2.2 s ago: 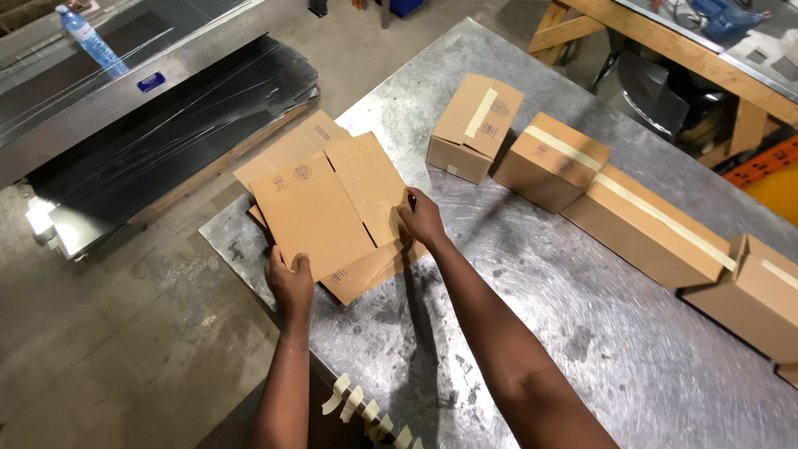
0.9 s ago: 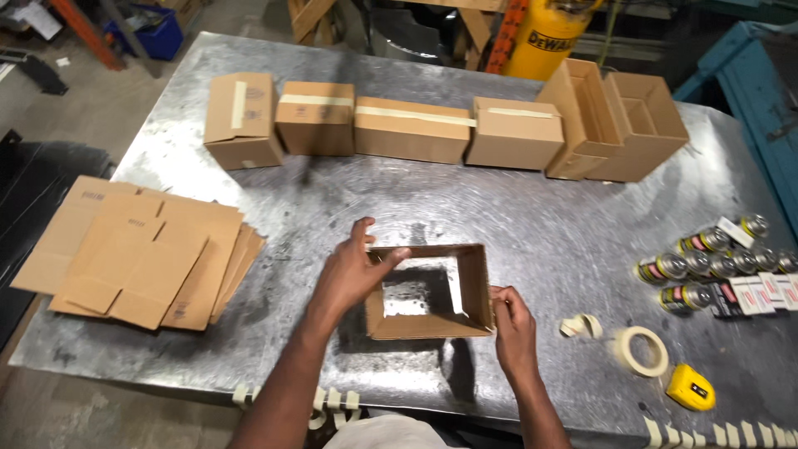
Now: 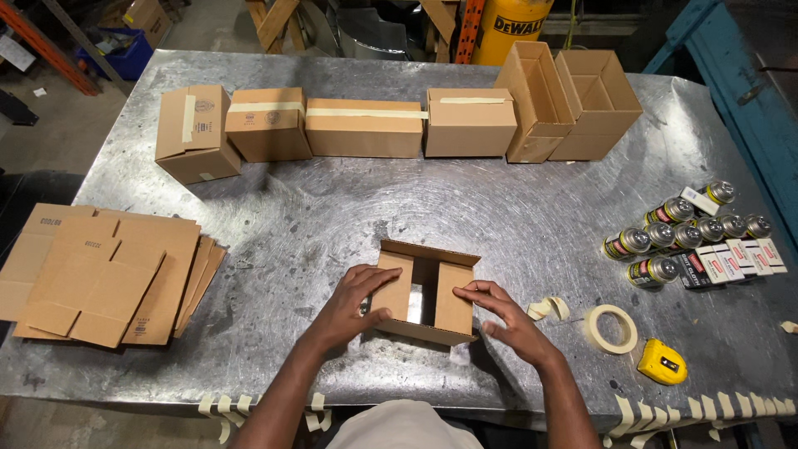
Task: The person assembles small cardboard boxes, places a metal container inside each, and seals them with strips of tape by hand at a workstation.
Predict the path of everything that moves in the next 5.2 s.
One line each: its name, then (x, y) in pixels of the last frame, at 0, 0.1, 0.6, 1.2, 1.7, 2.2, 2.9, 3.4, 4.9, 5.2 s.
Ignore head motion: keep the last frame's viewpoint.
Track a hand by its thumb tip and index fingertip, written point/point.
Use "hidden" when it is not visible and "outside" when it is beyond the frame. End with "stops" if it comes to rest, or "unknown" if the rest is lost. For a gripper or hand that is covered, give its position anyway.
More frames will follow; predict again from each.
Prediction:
strip of masking tape: hidden hidden hidden hidden (321, 401) (332, 413) (376, 342) (433, 282) stops
left hand: (387, 312)/(399, 278) (402, 315)/(397, 274) (393, 290)/(391, 271) (351, 356)/(344, 333) (322, 417)/(313, 404) (329, 406)/(331, 405) (379, 355)/(380, 355) (427, 276)/(420, 290) (412, 276)/(401, 288) (411, 277)/(399, 286)
right hand: (483, 314)/(457, 292) (461, 332)/(455, 292) (462, 299)/(462, 279) (440, 307)/(441, 290) (443, 306)/(445, 290) (443, 309)/(446, 289) (443, 306)/(445, 287) (463, 298)/(451, 281) (455, 279)/(461, 283) (458, 275)/(460, 278)

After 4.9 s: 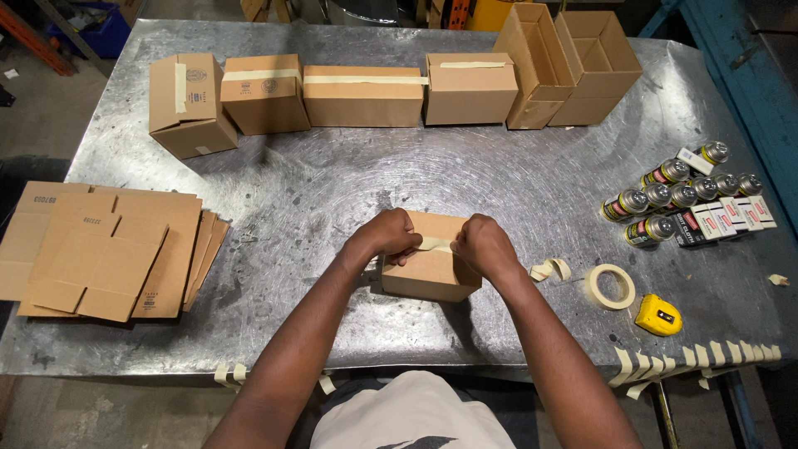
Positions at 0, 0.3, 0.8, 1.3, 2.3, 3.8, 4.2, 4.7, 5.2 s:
left hand: (418, 243)/(408, 254) (417, 244)/(406, 252) (416, 246)/(411, 254) (417, 244)/(401, 235) (402, 240)/(386, 239) (381, 238)/(384, 237) (380, 239)/(383, 238) (388, 234)/(393, 232) (377, 235)/(385, 230)
right hand: (459, 245)/(465, 249) (462, 241)/(464, 244) (466, 237)/(466, 238) (459, 236)/(469, 234) (465, 249)/(495, 235) (481, 244)/(485, 246) (477, 244)/(482, 248) (471, 242)/(475, 248) (476, 243)/(476, 244)

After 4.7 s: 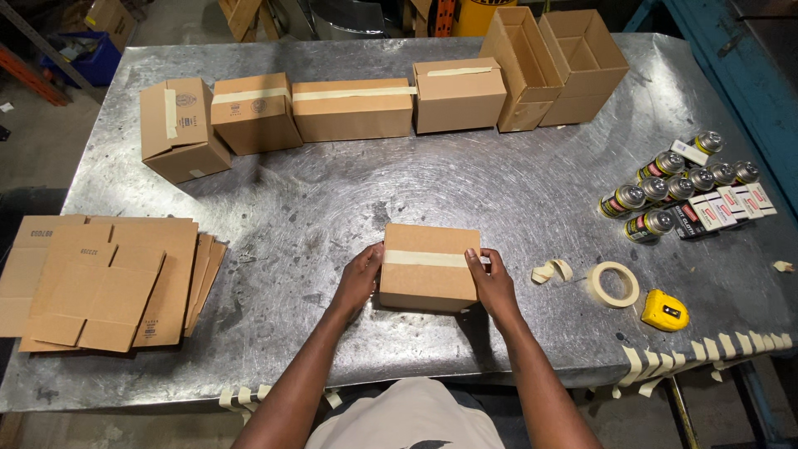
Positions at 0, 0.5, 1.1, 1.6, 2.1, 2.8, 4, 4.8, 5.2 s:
small cardboard box with printed stamps: (429, 266) (430, 267) (426, 251) (435, 257) (425, 250) (423, 264) (430, 259) (434, 256) (432, 251)
metal can with yellow label: (648, 224) (648, 224) (648, 224) (648, 224) (648, 224) (649, 227) (468, 254) (424, 265) (423, 258)
left hand: (384, 247)/(389, 244) (372, 249)/(381, 243) (373, 253)/(377, 245) (393, 262)/(390, 254) (385, 251)/(383, 249) (383, 259)/(375, 247) (405, 275)/(400, 246) (401, 274)/(396, 242) (408, 269)/(399, 237)
right hand: (467, 250)/(473, 255) (473, 251)/(473, 252) (488, 255)/(479, 247) (494, 260)/(489, 260) (485, 244)/(481, 249) (643, 231)/(684, 226) (462, 265)/(469, 226) (433, 264)/(431, 252) (430, 253)/(434, 255)

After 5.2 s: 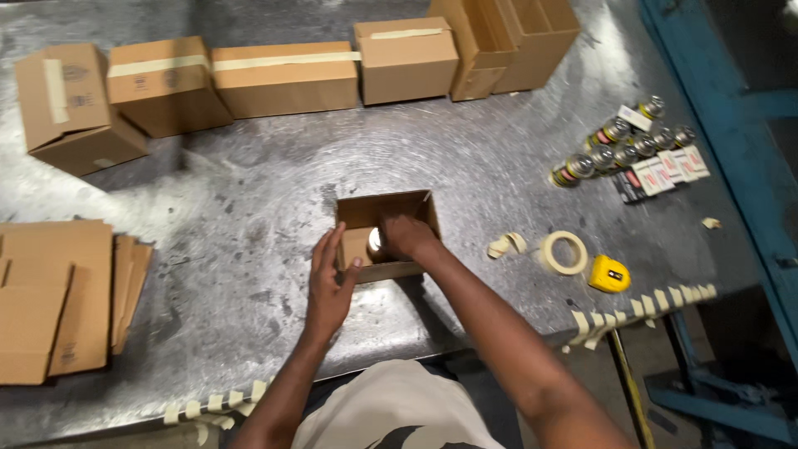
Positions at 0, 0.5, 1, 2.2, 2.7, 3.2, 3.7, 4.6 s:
strip of masking tape: hidden hidden hidden (287, 395) (287, 395) (280, 393) (253, 400) (383, 290)
strip of masking tape: (580, 327) (580, 327) (571, 330) (555, 353) (565, 336) hidden hidden hidden
left hand: (360, 262)/(348, 227) (364, 263)/(352, 233) (382, 278)/(375, 263) (378, 367)/(380, 358) (300, 407)/(289, 412) (290, 388)/(283, 389) (258, 405)/(263, 405) (342, 309)/(341, 274)
right hand: (384, 239)/(389, 240) (455, 342)/(446, 341) (567, 360)/(573, 351) (530, 386)/(533, 397) (400, 382)/(404, 382) (337, 389)/(334, 383) (321, 382)/(311, 379) (403, 307)/(395, 304)

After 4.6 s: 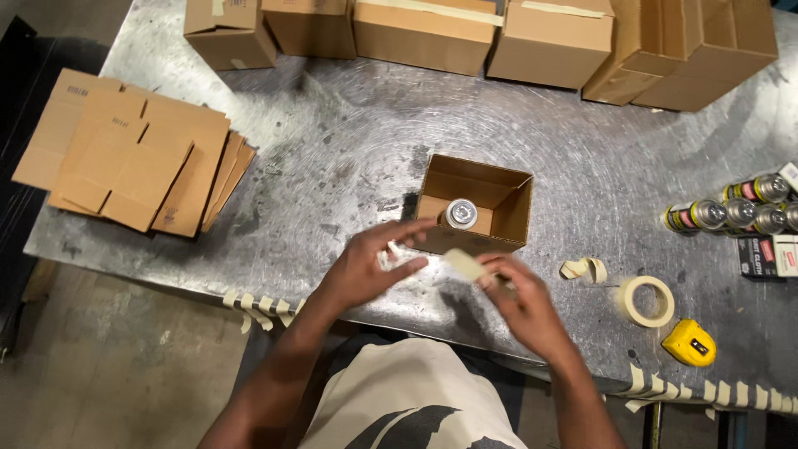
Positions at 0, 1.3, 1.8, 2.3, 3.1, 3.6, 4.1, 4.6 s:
small cardboard box with printed stamps: (474, 206) (467, 218) stops
strip of masking tape: (465, 264) (509, 228) (465, 219) (454, 217) (446, 211) (463, 215) (468, 217) (472, 213)
left hand: (425, 267)/(432, 234) (454, 224)/(437, 188) (442, 218)/(438, 209) (464, 234)/(449, 203) (444, 213)/(442, 202) (437, 209)/(423, 194) (427, 206)/(423, 194) (425, 198)/(423, 193)
right hand: (475, 288)/(469, 282) (507, 232)/(500, 221) (474, 213)/(477, 220) (460, 212)/(467, 224) (458, 210)/(465, 216) (476, 220)/(503, 222) (504, 220)/(517, 216) (527, 215)/(519, 217)

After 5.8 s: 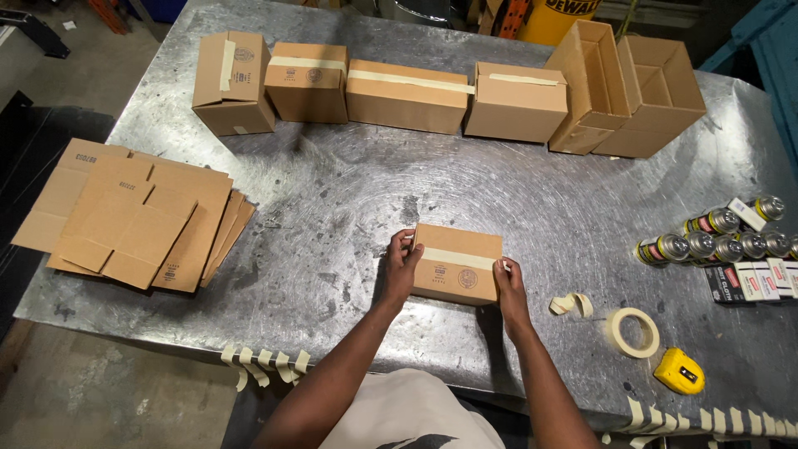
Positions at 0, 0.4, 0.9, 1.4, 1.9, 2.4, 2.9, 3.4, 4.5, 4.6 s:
small cardboard box with printed stamps: (456, 264) (452, 259) (417, 181) (415, 122) (421, 101) (421, 75) stops
long taped cardboard box: (408, 96) (408, 96) (408, 96) (408, 96) (417, 56) (416, 34) stops
strip of masking tape: (458, 258) (454, 250) (422, 165) (418, 105) (425, 83) (424, 57) stops
small flattened cardboard box: (130, 227) (130, 227) (130, 227) (130, 227) (130, 227) (130, 227) (130, 227) (130, 227) (91, 219) (69, 219)
left hand: (418, 244)/(411, 232) (412, 240)/(408, 226) (379, 164)/(379, 149) (386, 121)/(380, 105) (395, 90)/(387, 77) (391, 59)/(385, 52) (392, 65)/(385, 55) (372, 142)/(358, 118) (110, 253)/(104, 242) (66, 253)/(62, 240)
right hand: (500, 260)/(498, 260) (496, 253)/(493, 253) (457, 174)/(463, 179) (445, 105)/(444, 107) (455, 93)/(459, 95) (456, 74)/(450, 75) (456, 74)/(449, 77) (441, 103)/(455, 106) (379, 297)/(376, 287) (378, 300)/(375, 290)

